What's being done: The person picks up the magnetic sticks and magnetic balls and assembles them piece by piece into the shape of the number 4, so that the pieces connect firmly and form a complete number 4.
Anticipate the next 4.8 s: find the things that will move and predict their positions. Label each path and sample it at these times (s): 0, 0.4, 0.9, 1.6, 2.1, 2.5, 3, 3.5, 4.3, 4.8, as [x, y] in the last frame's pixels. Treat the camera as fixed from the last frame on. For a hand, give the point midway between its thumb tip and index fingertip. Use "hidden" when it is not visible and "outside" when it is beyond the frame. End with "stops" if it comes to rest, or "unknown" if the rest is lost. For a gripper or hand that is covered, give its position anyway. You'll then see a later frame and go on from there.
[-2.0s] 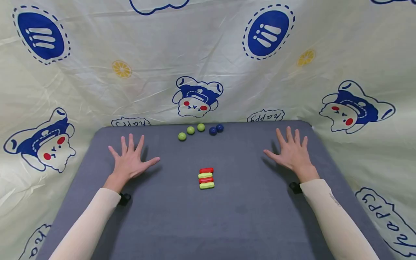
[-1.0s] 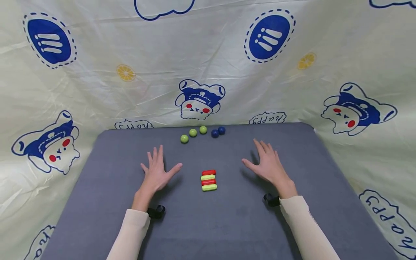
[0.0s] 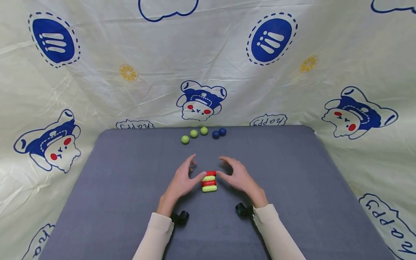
red magnetic stick: [210, 173] [210, 173] [210, 174] [210, 171] [211, 165] [210, 160] stops
left hand: [207, 163] [211, 165] [212, 170] [212, 170] [214, 164] [212, 159] [213, 156] [213, 156] [208, 152] [196, 140]
right hand: [225, 164] [222, 169] [221, 170] [221, 169] [222, 163] [220, 159] stops

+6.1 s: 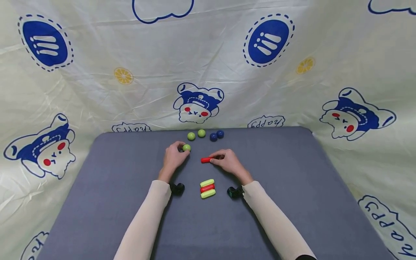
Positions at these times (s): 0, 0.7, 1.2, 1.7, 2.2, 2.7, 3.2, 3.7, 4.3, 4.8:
green magnetic ball: [187, 148] [193, 154] [197, 156] stops
blue magnetic ball: [220, 134] [220, 134] [220, 134] [220, 134] [220, 134] [220, 134] [219, 133] [222, 138] [224, 149] [223, 152]
left hand: [195, 147] [201, 152] [206, 154] stops
right hand: [217, 158] [217, 157] [219, 156] [218, 156] [227, 143] [229, 133] [228, 132] [230, 136] [232, 149] [232, 151]

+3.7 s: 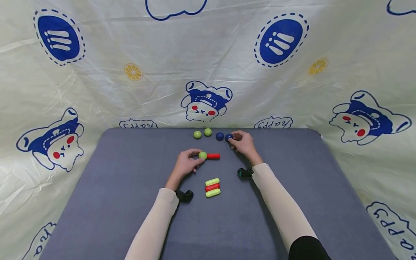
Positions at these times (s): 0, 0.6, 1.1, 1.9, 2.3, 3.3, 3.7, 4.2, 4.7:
red magnetic stick: [214, 157] [214, 157] [214, 157] [214, 157] [214, 157] [214, 157] [212, 157] [207, 156] [206, 156]
blue magnetic ball: [229, 138] [230, 149] [230, 152] [225, 157] [224, 157] [224, 157] [223, 160] [211, 166] [206, 166]
right hand: [237, 136] [239, 149] [238, 151] [233, 156] [232, 156] [233, 156] [232, 159] [222, 163] [221, 169]

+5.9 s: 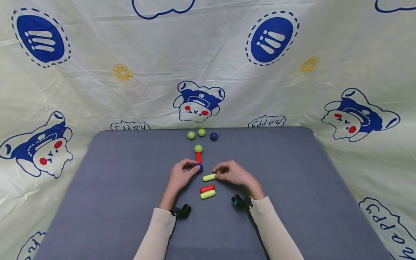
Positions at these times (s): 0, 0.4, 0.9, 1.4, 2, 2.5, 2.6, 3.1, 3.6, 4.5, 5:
yellow-green magnetic stick: [209, 177] [208, 178] [209, 176] [212, 172] [213, 170] [211, 170] stops
right hand: [221, 174] [219, 177] [221, 175] [224, 170] [223, 169] [222, 169] [221, 169] [220, 168] [225, 158] [225, 138] [221, 136]

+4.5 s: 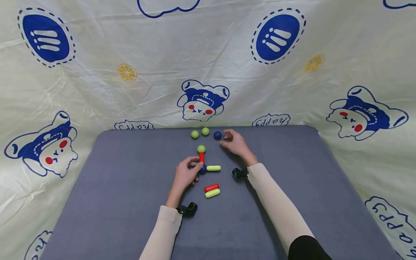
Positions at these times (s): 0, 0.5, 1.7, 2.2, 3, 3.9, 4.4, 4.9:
blue magnetic ball: [218, 135] [217, 136] [224, 155] [228, 161] [226, 167] stops
right hand: [229, 137] [225, 135] [232, 154] [236, 161] [234, 165] stops

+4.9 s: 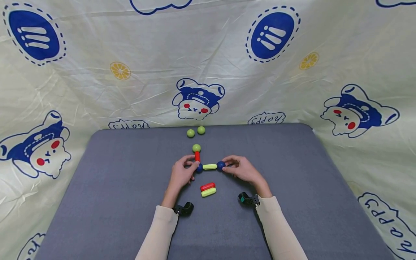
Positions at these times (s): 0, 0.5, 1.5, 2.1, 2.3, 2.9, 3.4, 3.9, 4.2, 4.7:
red magnetic stick: [208, 186] [208, 186] [208, 186] [207, 187] [207, 187] [215, 158] [217, 151] [220, 152] stops
right hand: [229, 165] [229, 164] [217, 174] [216, 184] [217, 186] [223, 161] [225, 153] [228, 148] stops

